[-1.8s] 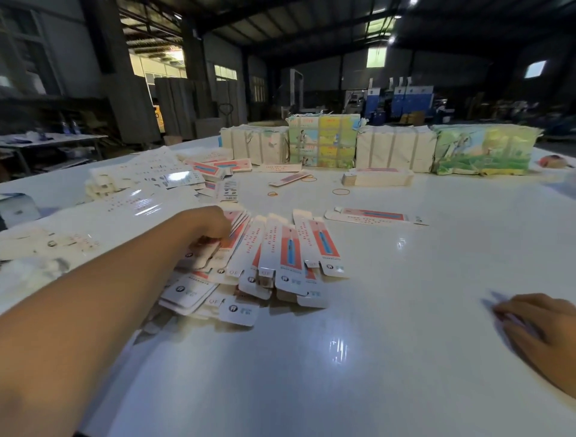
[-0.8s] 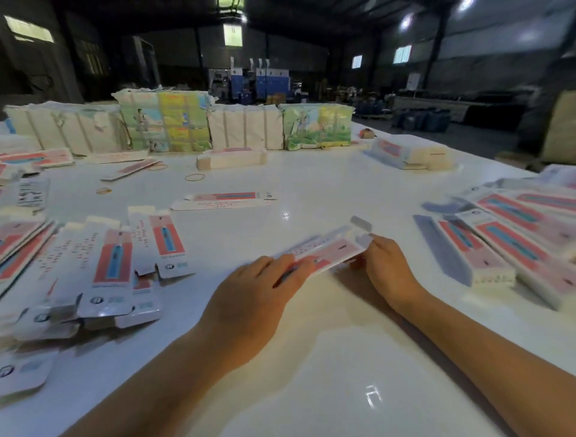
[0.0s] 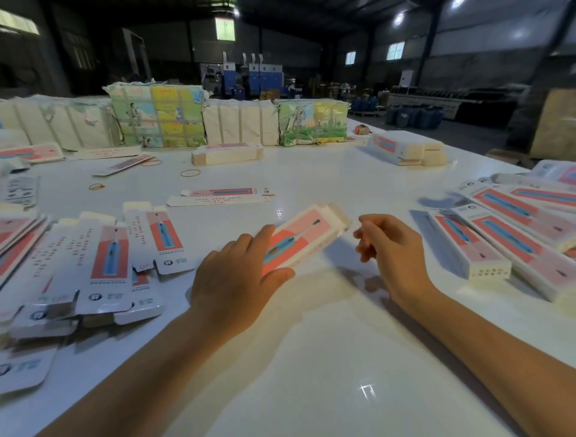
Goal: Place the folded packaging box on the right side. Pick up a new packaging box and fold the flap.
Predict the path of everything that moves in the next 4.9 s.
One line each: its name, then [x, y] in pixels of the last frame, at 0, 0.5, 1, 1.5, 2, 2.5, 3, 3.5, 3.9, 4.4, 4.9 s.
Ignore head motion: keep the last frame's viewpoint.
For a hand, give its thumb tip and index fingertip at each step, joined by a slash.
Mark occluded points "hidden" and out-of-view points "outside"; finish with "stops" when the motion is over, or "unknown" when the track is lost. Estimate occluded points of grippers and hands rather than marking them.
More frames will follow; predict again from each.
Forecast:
pink and white toothbrush box: [284, 247] [291, 256] [292, 263] [291, 261] [292, 260] [291, 261] [297, 269] [506, 131] [519, 191] hidden hidden
pink and white toothbrush box: [157, 236] [157, 236] [157, 236] [157, 236] [157, 236] [157, 236] [157, 236] [157, 236] [157, 236] [157, 236] [136, 217]
left hand: [292, 267]/[274, 216] [297, 281]/[276, 240] [296, 288]/[280, 243] [298, 284]/[281, 241] [300, 285]/[282, 239] [297, 289]/[281, 242] [302, 284]/[279, 250] [318, 291]/[314, 276] [305, 302]/[303, 294] [298, 292]/[302, 280] [192, 226]/[173, 229]
right hand: [365, 224]/[356, 222] [346, 234]/[344, 210] [342, 242]/[328, 243] [336, 241]/[327, 239] [354, 228]/[329, 234] [336, 238]/[330, 251] [314, 273]/[309, 215] [537, 160]/[525, 137] [545, 182]/[542, 161] [337, 265]/[336, 270] [342, 269]/[338, 278]

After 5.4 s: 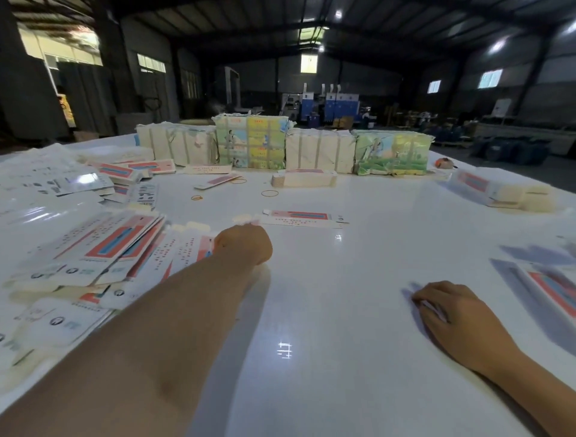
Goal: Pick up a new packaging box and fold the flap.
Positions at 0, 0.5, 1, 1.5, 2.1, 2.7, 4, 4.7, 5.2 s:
pink and white toothbrush box: [238, 227] [365, 285] [367, 293] [367, 287] [368, 300] [366, 293] [375, 301] [384, 303] [380, 292]
left hand: [250, 252]/[251, 246] [370, 309]/[378, 262] [379, 316]/[368, 260] [379, 310]/[372, 244] [385, 324]/[380, 258] [382, 316]/[375, 256] [373, 326]/[374, 270] [384, 330]/[380, 272] [376, 321]/[370, 267]
right hand: [422, 307]/[414, 310] [422, 306]/[416, 299] [452, 283]/[442, 288] [425, 282]/[416, 281] [417, 294]/[399, 289] [415, 274]/[441, 236] [420, 287]/[407, 263] [442, 270]/[425, 251] [397, 311]/[430, 236]

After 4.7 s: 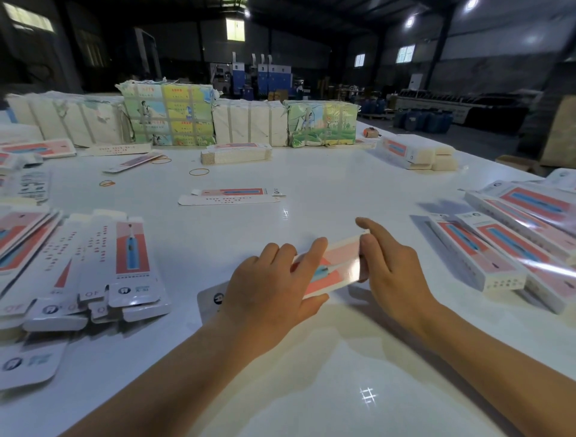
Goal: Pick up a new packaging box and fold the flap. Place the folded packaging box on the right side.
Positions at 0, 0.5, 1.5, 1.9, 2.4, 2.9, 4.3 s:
pink and white toothbrush box: [313, 273] [308, 262] outside outside hidden hidden hidden
pink and white toothbrush box: [122, 255] [122, 255] [122, 255] [122, 255] [105, 246] [137, 218] [277, 277]
left hand: [319, 297]/[312, 242] [310, 291]/[301, 239] [311, 294]/[315, 292] [304, 287]/[313, 280] [179, 250]/[163, 239] [148, 237]/[127, 211] [310, 290]/[288, 236]
right hand: [367, 232]/[351, 216] [328, 278]/[354, 201] [571, 171]/[564, 156] [323, 263]/[320, 265] [320, 265]/[317, 266] [320, 264]/[316, 264] [331, 250]/[320, 251]

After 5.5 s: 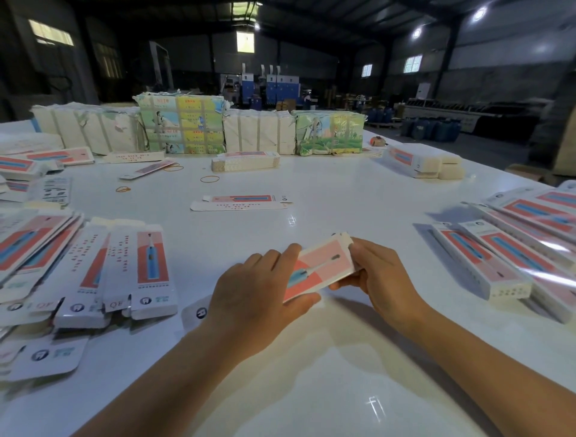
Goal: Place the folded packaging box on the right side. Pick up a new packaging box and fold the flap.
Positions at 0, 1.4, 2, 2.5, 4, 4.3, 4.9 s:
pink and white toothbrush box: [298, 276] [562, 115] outside hidden hidden hidden hidden
pink and white toothbrush box: [142, 265] [142, 265] [142, 265] [142, 265] [282, 279] [288, 277] [283, 263]
left hand: [320, 294]/[297, 250] [315, 304]/[322, 292] [314, 291]/[322, 280] [237, 244]/[227, 232] [306, 302]/[296, 245] [309, 298]/[298, 242] [305, 273]/[286, 220]
right hand: [351, 241]/[325, 248] outside [428, 166]/[416, 161] [323, 266]/[325, 275] [330, 249]/[316, 249] [327, 267]/[320, 262] [324, 247]/[336, 220]

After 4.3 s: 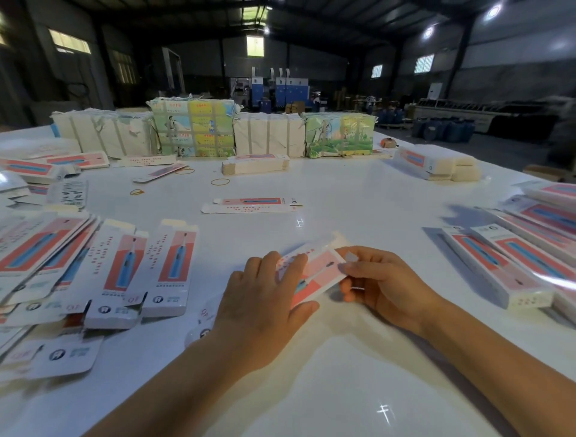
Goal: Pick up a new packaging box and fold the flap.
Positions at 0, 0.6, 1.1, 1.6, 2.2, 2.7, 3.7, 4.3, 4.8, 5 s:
pink and white toothbrush box: [297, 282] [292, 267] [297, 273] [301, 279] [305, 279] [309, 275] [311, 278] [304, 276] outside outside
left hand: [319, 303]/[307, 246] [314, 278]/[295, 224] [319, 285]/[304, 225] [313, 307]/[304, 248] [321, 302]/[310, 249] [320, 302]/[310, 245] [312, 306]/[303, 253] [307, 302]/[305, 249] [318, 317]/[327, 312] [331, 306]/[342, 311]
right hand: [336, 272]/[329, 266] [333, 251]/[346, 224] [348, 250]/[338, 245] [346, 271]/[327, 259] [342, 260]/[331, 254] [354, 243]/[332, 244] [308, 293]/[320, 231] [324, 292]/[318, 234] outside outside

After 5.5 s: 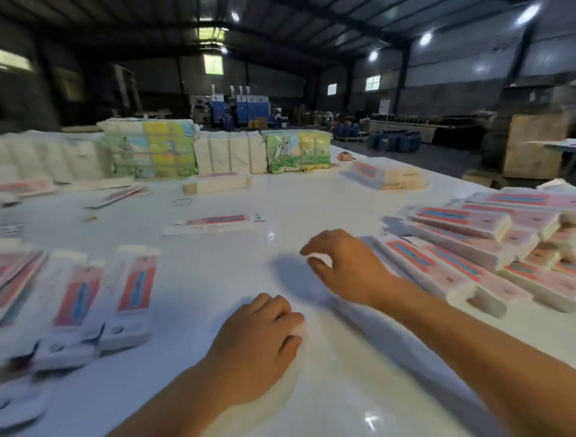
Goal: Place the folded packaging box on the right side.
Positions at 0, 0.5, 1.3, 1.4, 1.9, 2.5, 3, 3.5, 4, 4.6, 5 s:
pink and white toothbrush box: [130, 291] [130, 291] [135, 293] [134, 289] [262, 297] [250, 294] [247, 284] [259, 293] [259, 290] [265, 294] [268, 293]
left hand: [301, 324]/[308, 311] [254, 295]/[253, 275] [161, 292]/[142, 285] [155, 292]/[138, 269] [261, 321]/[267, 271] [270, 318]/[255, 257] [268, 302]/[248, 244] [272, 319]/[251, 276] [279, 312]/[261, 253] [285, 315]/[272, 252] [288, 311]/[271, 249]
right hand: [310, 256]/[301, 253] [295, 295]/[287, 292] [295, 293]/[286, 290] [295, 293]/[286, 290] [298, 293]/[288, 287] [292, 270]/[284, 261] [313, 258]/[310, 240] [303, 273]/[297, 246] [300, 268]/[304, 233] [307, 255]/[289, 277] [319, 263]/[291, 267]

